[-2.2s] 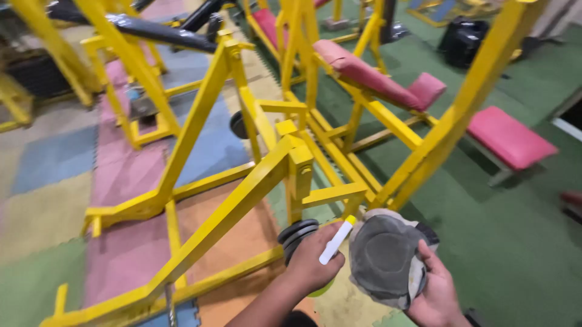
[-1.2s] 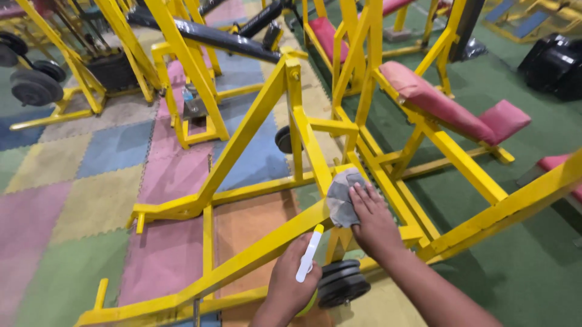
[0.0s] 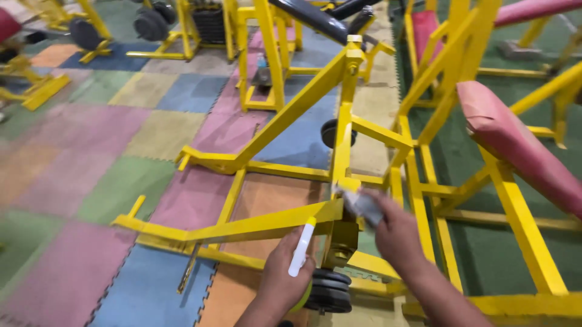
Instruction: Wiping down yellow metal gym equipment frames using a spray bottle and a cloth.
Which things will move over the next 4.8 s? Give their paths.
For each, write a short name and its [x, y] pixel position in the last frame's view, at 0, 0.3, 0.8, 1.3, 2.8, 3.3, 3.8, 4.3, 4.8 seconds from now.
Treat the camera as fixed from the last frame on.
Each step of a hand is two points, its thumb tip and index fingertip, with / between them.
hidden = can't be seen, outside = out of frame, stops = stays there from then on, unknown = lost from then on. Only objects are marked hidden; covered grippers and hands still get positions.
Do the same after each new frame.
green spray bottle with white trigger head: [299, 265] [314, 272] [324, 280] [319, 303] [308, 318] [315, 316] [319, 318] [331, 316] [331, 316]
gray cleaning cloth: [362, 206] [335, 191] [375, 239] [344, 249] [351, 200] [347, 253] [334, 228] [356, 286] [371, 288]
left hand: [308, 264]/[306, 232] [320, 268]/[322, 238] [332, 272]/[327, 236] [327, 292]/[319, 260] [316, 313]/[314, 279] [323, 309]/[321, 277] [325, 317]/[322, 279] [335, 318]/[327, 281] [333, 318]/[326, 290]
right hand: [377, 221]/[360, 197] [348, 208]/[331, 193] [388, 236]/[377, 228] [351, 248]/[349, 233] [357, 204]/[351, 192] [356, 241]/[347, 231] [344, 261]/[337, 249] [367, 283]/[361, 261] [382, 280]/[373, 268]

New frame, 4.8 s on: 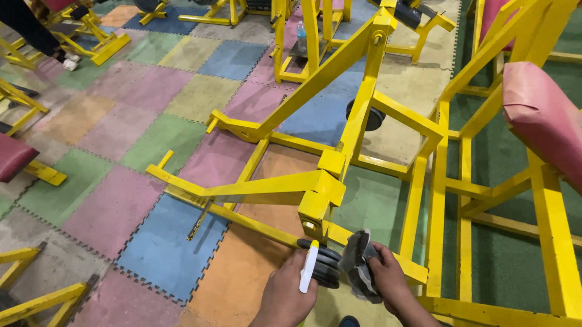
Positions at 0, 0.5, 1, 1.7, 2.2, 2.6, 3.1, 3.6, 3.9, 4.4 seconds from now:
green spray bottle with white trigger head: [306, 280] [311, 272] [292, 256] [284, 249] [302, 202] [312, 183] [322, 179] [322, 178] [322, 176] [320, 173]
gray cleaning cloth: [359, 264] [361, 265] [349, 212] [318, 190] [365, 186] [330, 243] [337, 243] [343, 155] [353, 164] [330, 242]
left hand: [308, 282]/[308, 256] [313, 271]/[311, 242] [298, 251]/[297, 218] [293, 245]/[287, 211] [311, 194]/[304, 156] [321, 174]/[313, 138] [331, 171]/[322, 135] [335, 169]/[326, 132] [332, 170]/[325, 132] [329, 170]/[321, 134]
right hand: [372, 259]/[367, 246] [373, 260]/[369, 246] [353, 236]/[350, 216] [324, 212]/[315, 199] [374, 196]/[370, 184] [331, 245]/[337, 229] [348, 225]/[344, 216] [341, 159]/[339, 151] [351, 181]/[354, 172] [340, 226]/[335, 227]

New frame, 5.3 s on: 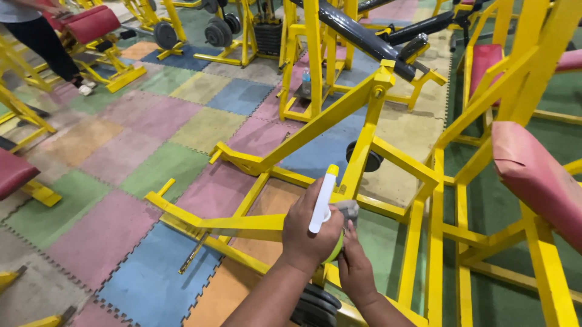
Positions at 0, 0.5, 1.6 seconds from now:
green spray bottle with white trigger head: [324, 215] [324, 219] [263, 266]
gray cleaning cloth: [347, 213] [348, 227] [341, 268]
left hand: [332, 212]/[325, 178] [331, 213]/[326, 180] [275, 253]/[273, 219]
right hand: [340, 252]/[336, 232] [346, 256]/[339, 240] [346, 274]/[347, 252]

